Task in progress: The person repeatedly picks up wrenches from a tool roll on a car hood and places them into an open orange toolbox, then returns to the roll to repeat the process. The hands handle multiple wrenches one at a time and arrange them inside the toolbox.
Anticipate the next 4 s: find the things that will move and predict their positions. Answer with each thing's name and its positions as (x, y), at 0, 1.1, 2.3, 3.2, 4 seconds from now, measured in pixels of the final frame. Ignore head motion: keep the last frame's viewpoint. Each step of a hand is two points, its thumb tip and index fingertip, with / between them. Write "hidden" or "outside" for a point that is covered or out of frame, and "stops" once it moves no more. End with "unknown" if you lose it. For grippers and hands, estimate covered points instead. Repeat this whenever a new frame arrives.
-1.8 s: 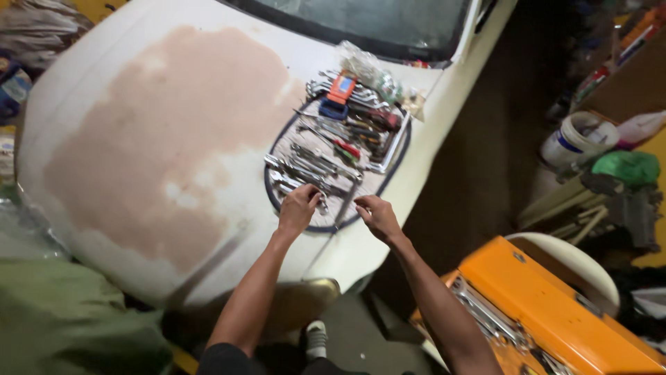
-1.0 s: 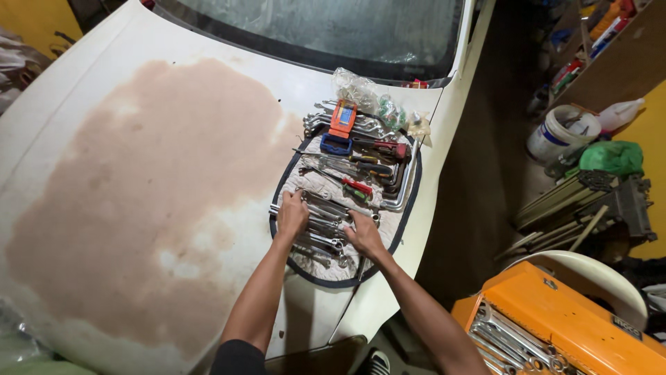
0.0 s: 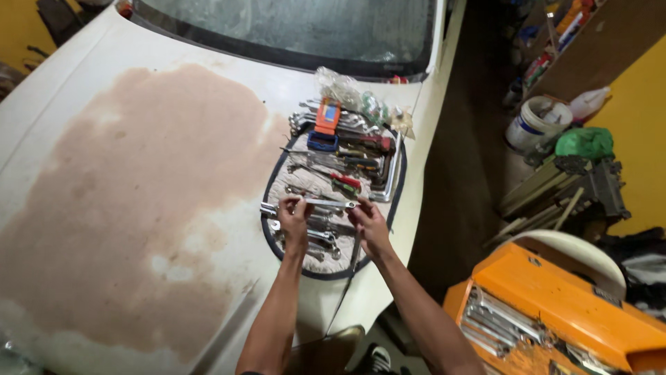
silver combination wrench: (324, 203) (508, 272) (468, 302) (472, 302) (542, 323)
left hand: (301, 197)/(298, 196) (489, 255)/(494, 257) (458, 298)/(460, 291) (469, 301)/(463, 288) (513, 257)/(502, 237)
right hand: (357, 210)/(358, 199) (540, 289)/(534, 283) (490, 311)/(488, 311) (490, 314)/(492, 310) (563, 277)/(566, 260)

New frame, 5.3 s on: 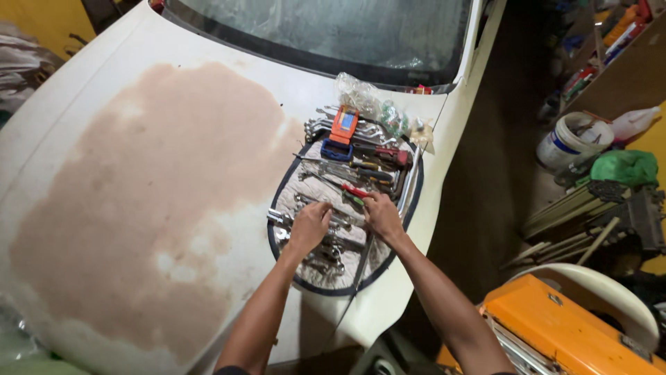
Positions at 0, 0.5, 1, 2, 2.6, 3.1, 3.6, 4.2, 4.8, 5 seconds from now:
silver combination wrench: hidden (336, 176) (338, 178) (393, 219) (495, 277) (508, 327) (470, 345) (466, 336) (469, 333) (470, 341)
left hand: (329, 211)/(330, 206) (328, 201)/(328, 197) (330, 202)/(330, 197) (384, 204)/(388, 212) (475, 254)/(474, 252) (492, 313)/(488, 303) (454, 329)/(453, 320) (464, 327)/(462, 317) (471, 322)/(467, 308) (491, 308)/(486, 293)
right hand: (364, 207)/(364, 202) (343, 194)/(353, 195) (350, 197)/(351, 192) (411, 239)/(406, 235) (539, 307)/(534, 301) (559, 358)/(554, 350) (506, 360)/(504, 356) (494, 335)/(494, 332) (504, 344)/(505, 338) (520, 336)/(524, 327)

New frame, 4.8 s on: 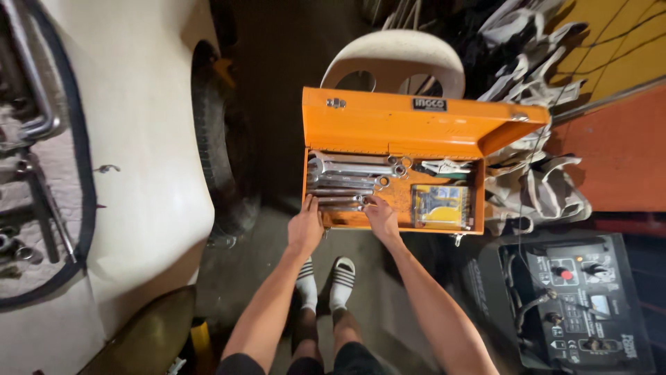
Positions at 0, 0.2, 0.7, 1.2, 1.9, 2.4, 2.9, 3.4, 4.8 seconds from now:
silver combination wrench: outside outside outside outside outside (10, 209) (94, 212) (295, 207) (340, 211)
left hand: (318, 213)/(313, 198) (317, 202)/(309, 185) (272, 210)/(246, 174) (65, 304)/(63, 289) outside (37, 226)/(51, 210) (59, 205)/(85, 195) (244, 199)/(254, 190) (314, 211)/(316, 203)
right hand: (365, 209)/(368, 199) (366, 205)/(371, 190) (345, 210)/(355, 175) (145, 293)/(133, 267) (38, 228)/(44, 217) (29, 213)/(26, 205) (113, 231)/(119, 231) (342, 217)/(336, 214) (371, 210)/(367, 206)

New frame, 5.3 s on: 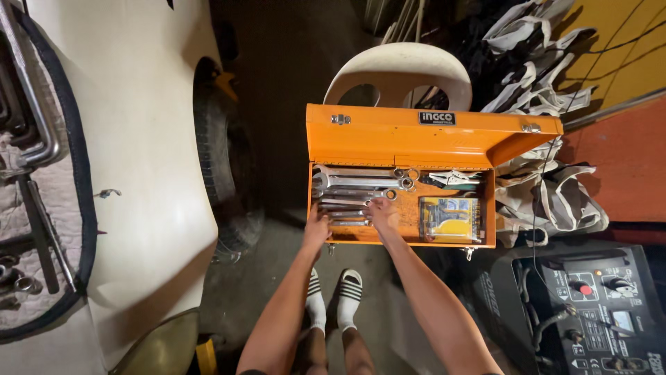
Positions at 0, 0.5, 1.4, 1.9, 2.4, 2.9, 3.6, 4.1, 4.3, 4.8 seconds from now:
silver combination wrench: (344, 213) (344, 214) (339, 315) hidden hidden hidden hidden hidden hidden hidden
silver combination wrench: outside outside outside outside outside outside outside outside (1, 277) (230, 275)
left hand: (326, 215)/(317, 201) (323, 216)/(315, 201) (244, 269)/(245, 249) (39, 339)/(47, 311) outside outside outside outside outside (205, 229)/(227, 215)
right hand: (369, 199)/(370, 197) (366, 205)/(368, 199) (350, 251)/(351, 228) (151, 299)/(148, 269) outside outside outside (11, 297)/(14, 280) (70, 278)/(77, 272) (248, 299)/(261, 291)

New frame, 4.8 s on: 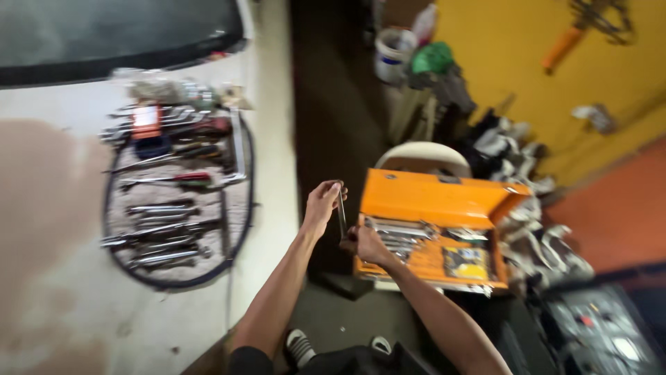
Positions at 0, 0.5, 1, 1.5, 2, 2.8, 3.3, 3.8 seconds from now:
silver combination wrench: (342, 216) (403, 222) (403, 236) (385, 240) (383, 242) (391, 231) hidden hidden
left hand: (337, 185)/(342, 185) (379, 215)/(378, 208) (381, 236)/(382, 238) (367, 247)/(365, 240) (372, 245)/(360, 241) (373, 216)/(372, 210) (316, 220)/(315, 213) (199, 259)/(198, 251)
right hand: (343, 245)/(349, 243) (428, 228)/(428, 226) (429, 234)/(427, 234) (407, 240)/(405, 240) (400, 233)/(399, 232) (411, 212)/(411, 207) (350, 208)/(345, 199) (247, 248)/(240, 240)

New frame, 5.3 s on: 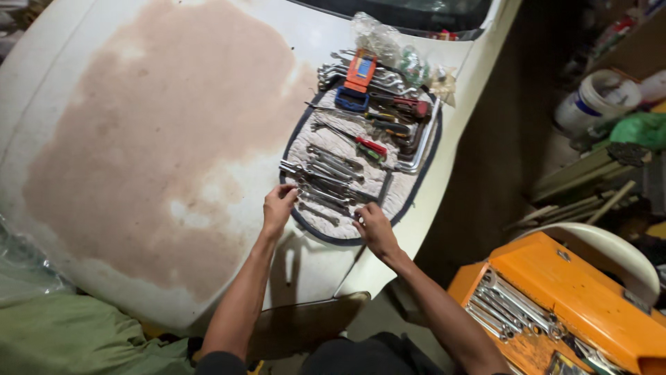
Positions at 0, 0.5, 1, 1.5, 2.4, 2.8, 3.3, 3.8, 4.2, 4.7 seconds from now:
silver ring-ended wrench: (325, 204) (444, 217) (541, 259) (499, 296) (484, 287) (487, 285) hidden hidden hidden hidden
left hand: (296, 190)/(296, 187) (428, 196)/(433, 199) (553, 267)/(552, 273) (477, 276)/(476, 273) (474, 280)/(465, 265) (470, 277)/(465, 265) (504, 277)/(504, 271) (484, 243)/(473, 225) (399, 217)/(392, 203) (313, 175)/(317, 169)
right hand: (355, 225)/(357, 215) (468, 243)/(472, 241) (569, 293)/(567, 290) (531, 315)/(529, 312) (511, 287)/(515, 284) (527, 291)/(530, 291) (536, 288)/(536, 275) (480, 248)/(461, 237) (402, 206)/(391, 191) (366, 190)/(368, 178)

